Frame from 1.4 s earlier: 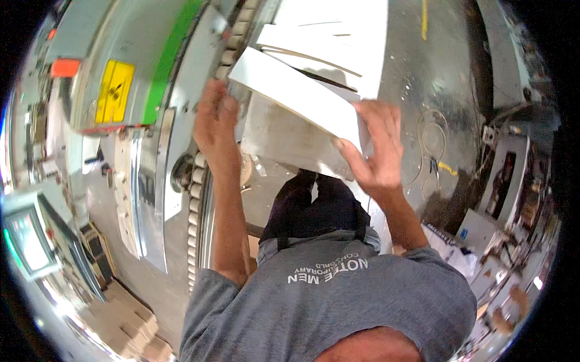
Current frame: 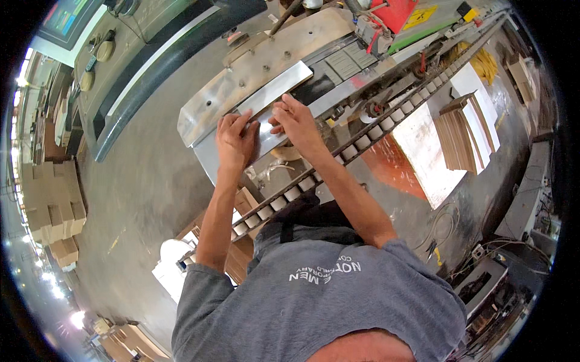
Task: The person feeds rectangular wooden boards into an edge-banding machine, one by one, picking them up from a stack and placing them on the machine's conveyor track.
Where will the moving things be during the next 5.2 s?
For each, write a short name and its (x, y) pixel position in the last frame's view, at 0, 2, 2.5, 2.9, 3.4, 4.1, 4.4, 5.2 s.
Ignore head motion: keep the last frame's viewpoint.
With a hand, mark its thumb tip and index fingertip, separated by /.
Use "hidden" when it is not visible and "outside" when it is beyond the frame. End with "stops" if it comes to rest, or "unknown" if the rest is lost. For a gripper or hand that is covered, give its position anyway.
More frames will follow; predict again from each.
white laminated wooden board: (466, 141) (479, 140) (483, 137) (423, 100) (294, 86) (289, 78) (308, 64) (347, 45)
left hand: (257, 127)/(251, 114) (353, 100)/(354, 89) (362, 105)/(362, 94) (385, 130)/(383, 104) (277, 114)/(278, 96) (268, 108)/(263, 99) (286, 93)/(281, 84) (340, 54)/(337, 47)
right hand: (276, 109)/(275, 103) (458, 131)/(466, 117) (461, 129)/(475, 119) (422, 101)/(418, 85) (293, 108)/(295, 95) (291, 99)/(296, 87) (307, 85)/(312, 74) (376, 120)/(374, 98)

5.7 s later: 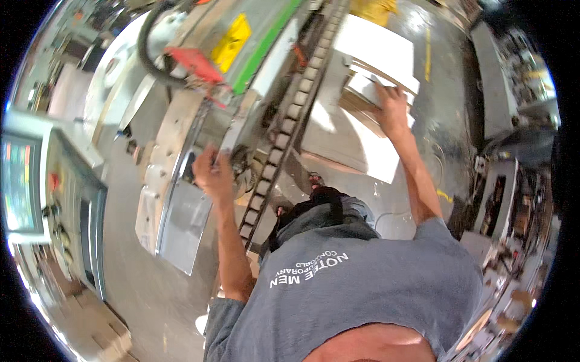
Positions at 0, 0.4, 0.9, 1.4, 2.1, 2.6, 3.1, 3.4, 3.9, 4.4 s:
white laminated wooden board: (373, 94) (259, 144) (181, 180) (180, 181) (182, 170) (197, 131) (214, 107) hidden hidden hidden
white laminated wooden board: hidden (376, 101) (376, 101) (376, 101) (376, 101) (376, 101) (376, 101) (376, 101) (362, 101) (199, 178)
left hand: (220, 155)/(210, 147) (275, 179)/(253, 151) (189, 200)/(175, 193) (185, 204)/(174, 201) (186, 196)/(176, 192) (198, 160)/(188, 156) (221, 114)/(211, 111) (214, 139)/(204, 134) (249, 161)/(239, 150) (211, 200)/(193, 186)
right hand: (375, 106)/(378, 84) (265, 141)/(256, 139) (192, 192)/(191, 174) (193, 189)/(196, 170) (191, 188)/(190, 174) (206, 147)/(204, 135) (243, 149)/(233, 131) (356, 115)/(361, 94) (365, 114)/(371, 97) (217, 182)/(212, 170)

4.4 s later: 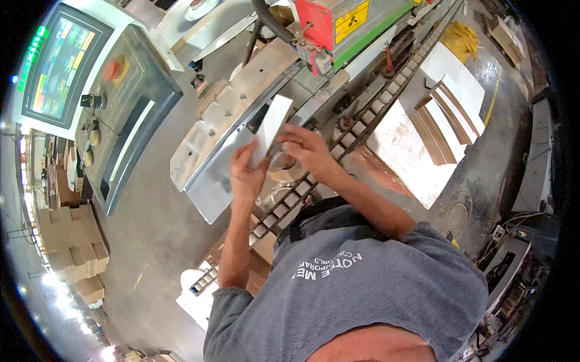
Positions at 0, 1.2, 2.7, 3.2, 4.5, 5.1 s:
white laminated wooden board: (269, 131) (241, 133) (294, 75) hidden hidden hidden
white laminated wooden board: (444, 129) (444, 129) (444, 129) (443, 125) (239, 132) (240, 132)
left hand: (268, 159)/(256, 137) (232, 158)/(224, 148) (302, 80)/(295, 70) (310, 119)/(308, 110) (233, 160)/(223, 151) (232, 159)/(223, 150)
right hand: (285, 143)/(281, 130) (245, 149)/(246, 142) (360, 123)/(361, 101) (442, 144)/(452, 127) (245, 146)/(250, 147) (243, 150)/(245, 145)

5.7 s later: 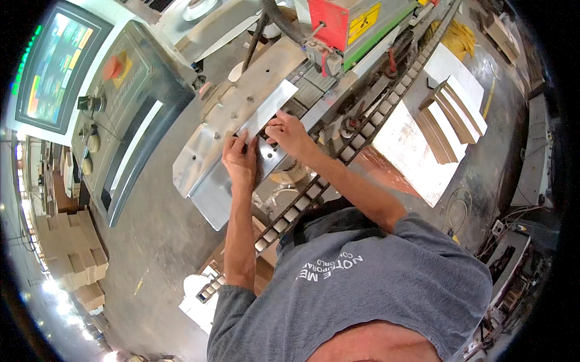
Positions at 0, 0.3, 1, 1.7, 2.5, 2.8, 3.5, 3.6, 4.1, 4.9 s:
white laminated wooden board: (266, 110) (286, 88) hidden hidden hidden hidden hidden hidden hidden hidden
white laminated wooden board: (445, 129) (445, 129) (445, 129) (410, 124) (245, 134) (245, 133) (251, 129) (255, 123) (287, 90) hidden
left hand: (253, 140)/(245, 131) (271, 120)/(266, 113) (303, 92)/(295, 84) (358, 150)/(353, 126) (242, 165)/(231, 156) (238, 161)/(226, 153) (240, 155)/(230, 146) (245, 150)/(235, 142) (274, 118)/(265, 109) (299, 102)/(288, 90)
right hand: (265, 128)/(273, 128) (286, 108)/(293, 109) (409, 127)/(418, 109) (414, 130)/(405, 122) (253, 149)/(254, 139) (251, 150)/(254, 146) (253, 145)/(259, 145) (259, 139)/(263, 140) (292, 102)/(298, 106) unknown

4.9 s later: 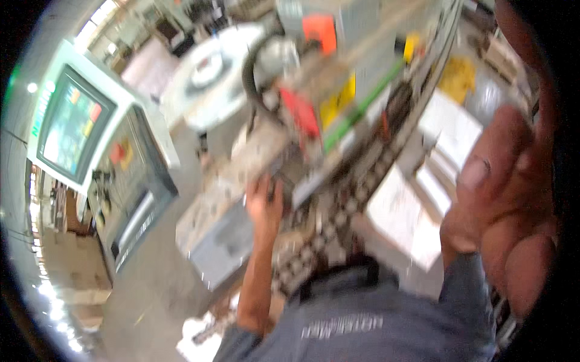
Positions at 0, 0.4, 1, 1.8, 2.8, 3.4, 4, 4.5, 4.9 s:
white laminated wooden board: (435, 188) (435, 188) (418, 191) (234, 216) (258, 184) (280, 155) hidden hidden hidden
white laminated wooden board: hidden hidden (450, 168) (450, 168) (450, 168) (450, 168) (445, 157) (284, 206) (231, 211)
left hand: (278, 184)/(268, 173) (251, 195)/(245, 184) (277, 224)/(272, 213) (227, 236)/(217, 224) (245, 210)/(240, 202) (281, 164)/(275, 157) (276, 202)/(272, 194) (280, 232)/(271, 210) (228, 233)/(218, 220)
right hand: (455, 177)/(509, 62) (463, 142)/(486, 66) (421, 212)/(431, 195) (236, 232)/(242, 216) (261, 194)/(266, 199) (350, 183)/(350, 163) (436, 170)/(444, 149) (296, 210)/(288, 205) (236, 224)/(239, 211)

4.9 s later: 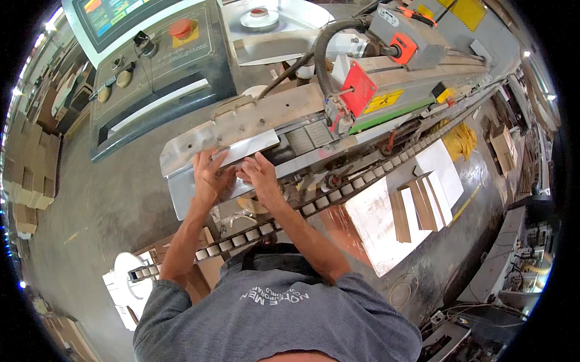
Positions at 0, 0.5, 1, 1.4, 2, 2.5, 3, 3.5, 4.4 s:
white laminated wooden board: (245, 148) (243, 148) (253, 144) (283, 132) (312, 117) hidden hidden hidden hidden
white laminated wooden board: (440, 197) (440, 197) (440, 197) (440, 197) (440, 197) (438, 188) (339, 173) (254, 144) (257, 142)
left hand: (230, 170)/(228, 153) (224, 168)/(219, 156) (231, 165)/(227, 154) (262, 151)/(258, 140) (308, 127)/(304, 117) (297, 152)/(296, 142) (315, 202)/(318, 177) (236, 166)/(235, 152) (232, 164)/(230, 154)
right hand: (244, 163)/(248, 153) (243, 162)/(247, 164) (250, 159)/(257, 164) (283, 145)/(286, 149) (365, 170)/(370, 152) (432, 192)/(441, 180) (350, 171)/(339, 165) (249, 164)/(259, 152) (253, 159)/(258, 151)

